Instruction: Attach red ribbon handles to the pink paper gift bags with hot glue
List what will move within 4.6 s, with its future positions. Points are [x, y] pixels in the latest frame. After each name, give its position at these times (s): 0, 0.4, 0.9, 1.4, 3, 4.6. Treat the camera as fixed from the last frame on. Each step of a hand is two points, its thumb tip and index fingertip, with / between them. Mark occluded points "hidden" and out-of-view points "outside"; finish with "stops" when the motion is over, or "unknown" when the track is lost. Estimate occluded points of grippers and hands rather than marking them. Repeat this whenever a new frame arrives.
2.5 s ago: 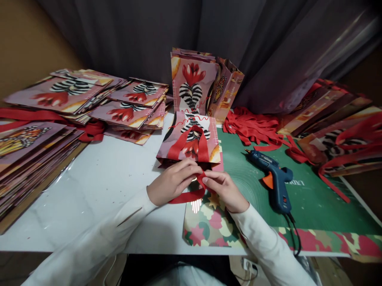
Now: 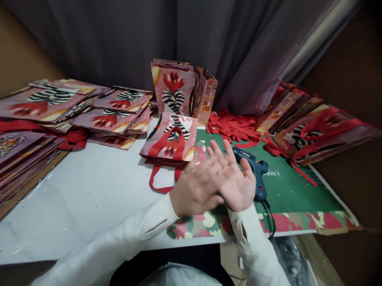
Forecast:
red ribbon handle: [159, 189] [159, 189] [159, 189] [159, 189] [159, 189] [170, 202]
left hand: [221, 196]/[230, 167] [237, 152]/[248, 148] [198, 237]/[207, 224] [224, 191]/[214, 193] unknown
right hand: [245, 157]/[227, 139] [258, 219]/[252, 167] [251, 178]/[229, 164] [274, 161]/[230, 146] [250, 188]/[213, 168] [186, 182]/[176, 169]

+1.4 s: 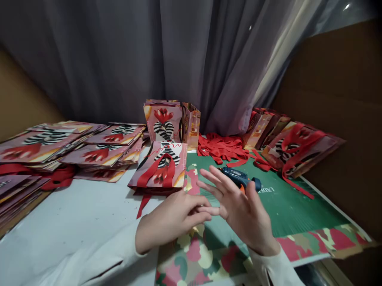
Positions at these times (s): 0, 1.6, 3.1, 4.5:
red ribbon handle: [141, 210] [141, 210] [158, 238] [165, 256]
right hand: [251, 176]/[211, 167] [231, 206]/[197, 190] [177, 210]/[167, 197] [189, 195]/[187, 193]

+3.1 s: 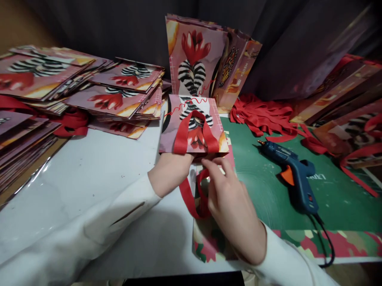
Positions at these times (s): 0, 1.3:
red ribbon handle: [196, 213] [197, 223]
right hand: [216, 186]/[201, 167] [222, 167]/[217, 164]

